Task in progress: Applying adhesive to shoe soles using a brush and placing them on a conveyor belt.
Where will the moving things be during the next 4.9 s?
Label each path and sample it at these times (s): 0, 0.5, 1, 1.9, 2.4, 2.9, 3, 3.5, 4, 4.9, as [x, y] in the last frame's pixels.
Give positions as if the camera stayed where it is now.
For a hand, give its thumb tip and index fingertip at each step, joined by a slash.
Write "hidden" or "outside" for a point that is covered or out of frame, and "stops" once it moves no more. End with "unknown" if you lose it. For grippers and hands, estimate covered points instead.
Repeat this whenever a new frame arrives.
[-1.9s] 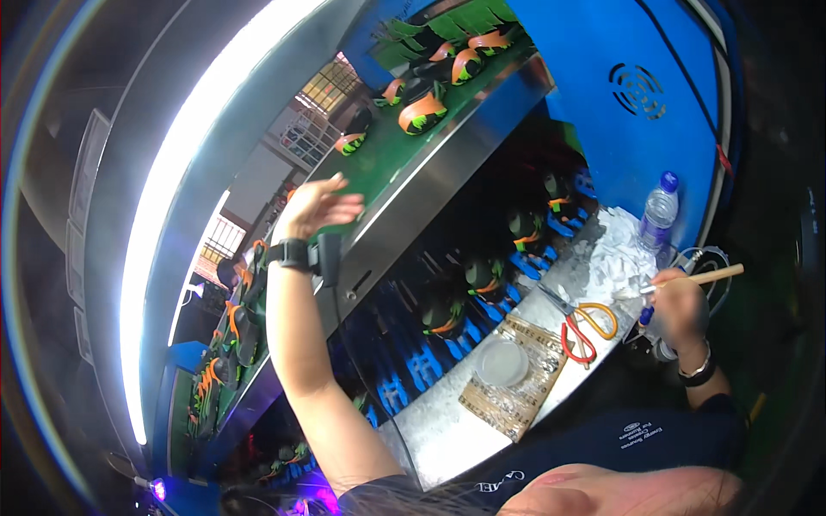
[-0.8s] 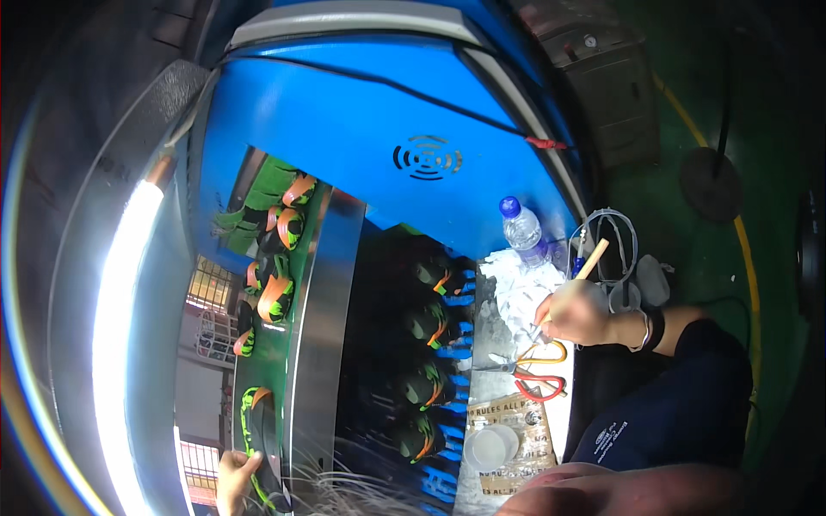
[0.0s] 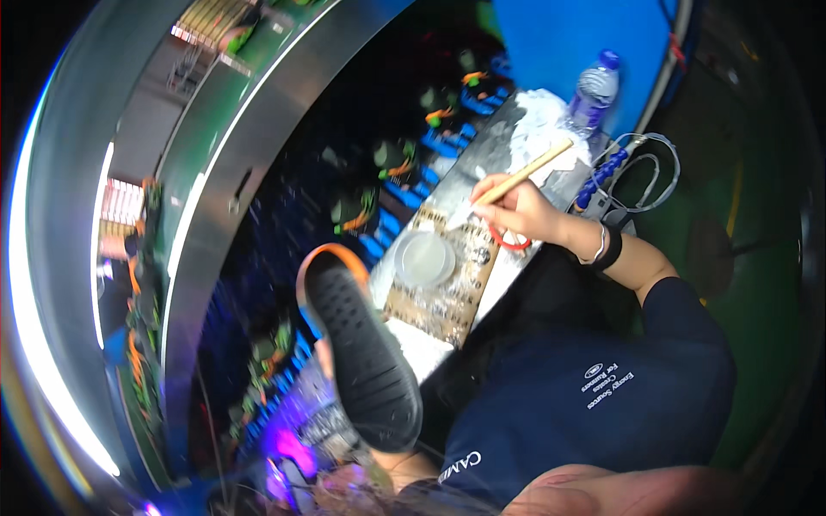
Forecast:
wooden-handled adhesive brush: [514, 181] [451, 204] [448, 210] [451, 248] [467, 269] [469, 260] [466, 248] [465, 256] [465, 279] [471, 245]
black sole with orange-green trim: [361, 348] [404, 372] [394, 379] [413, 388] [420, 382] [421, 382] [421, 382] [418, 383] [414, 378] [398, 376]
left hand: [334, 341]/[359, 307] [387, 355]/[408, 336] [385, 353]/[408, 343] [391, 355]/[419, 343] [387, 353]/[412, 336] [385, 356]/[403, 329] [383, 355]/[404, 332] [379, 357]/[402, 334] [381, 354]/[387, 316] [367, 347]/[379, 313]
right hand: [481, 212]/[477, 206] [437, 232]/[438, 227] [433, 240]/[432, 233] [427, 286]/[419, 280] [448, 306]/[440, 301] [445, 296]/[436, 292] [440, 286]/[432, 281] [440, 290]/[434, 285] [439, 315]/[431, 309] [437, 278]/[428, 272]

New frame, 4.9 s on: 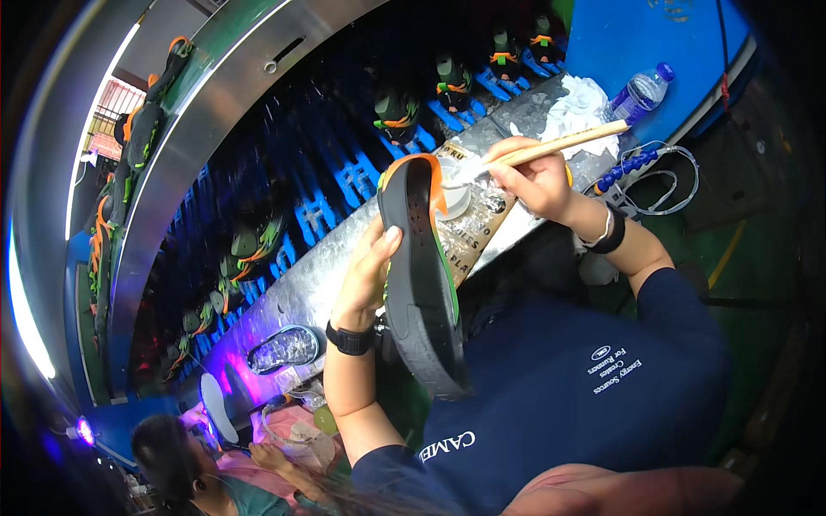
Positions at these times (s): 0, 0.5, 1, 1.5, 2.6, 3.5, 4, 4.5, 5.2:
wooden-handled adhesive brush: [539, 151] [542, 151] [599, 144] [640, 155] [625, 145] [478, 146] [517, 155] [517, 184] [536, 222]
black sole with orange-green trim: [421, 276] [422, 271] [401, 192] outside stops
black sole with orange-green trim: hidden hidden hidden [145, 105] [110, 124] [391, 296] [321, 229] [346, 198] [340, 206]
left hand: [398, 230]/[410, 207] [391, 224]/[411, 210] [336, 205]/[312, 150] [259, 7]/[227, 20] [109, 124]/[60, 211] [369, 321]/[370, 274] [344, 267]/[316, 218] [394, 267]/[347, 194] [409, 284]/[301, 201]
right hand: [495, 175]/[488, 166] [497, 172]/[490, 167] [570, 155]/[562, 151] [614, 155]/[607, 149] [604, 147]/[597, 144] [461, 172]/[462, 171] [485, 194]/[476, 187] [471, 221]/[461, 213] [488, 258]/[480, 250]

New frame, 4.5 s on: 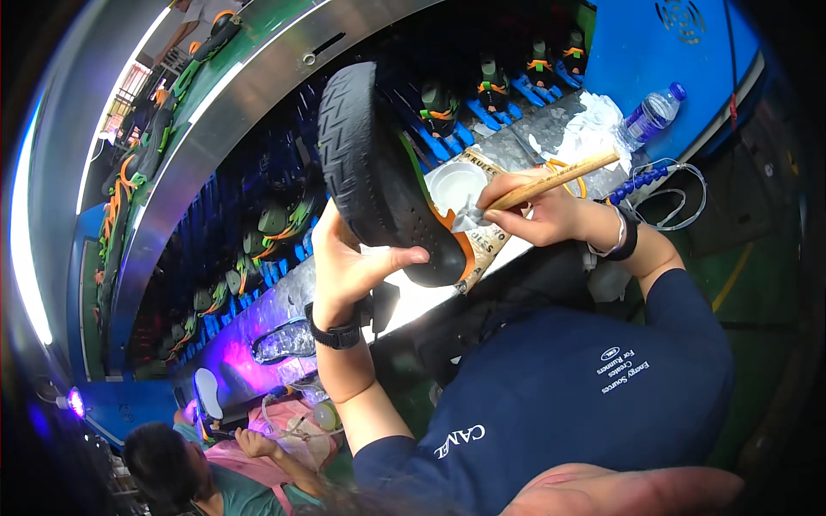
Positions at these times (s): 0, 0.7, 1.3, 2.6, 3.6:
wooden-handled adhesive brush: [538, 188] [553, 224] [541, 200] [534, 155] [677, 182]
black sole with orange-green trim: [387, 184] [383, 190] [380, 203] [443, 235] [425, 46]
left hand: [425, 252]/[387, 181] [437, 269]/[344, 183] [415, 257]/[376, 198] [448, 267]/[434, 211] [380, 5]/[412, 17]
right hand: [494, 219]/[486, 210] [507, 253]/[500, 245] [498, 228]/[490, 219] [485, 176]/[477, 165] [652, 187]/[643, 181]

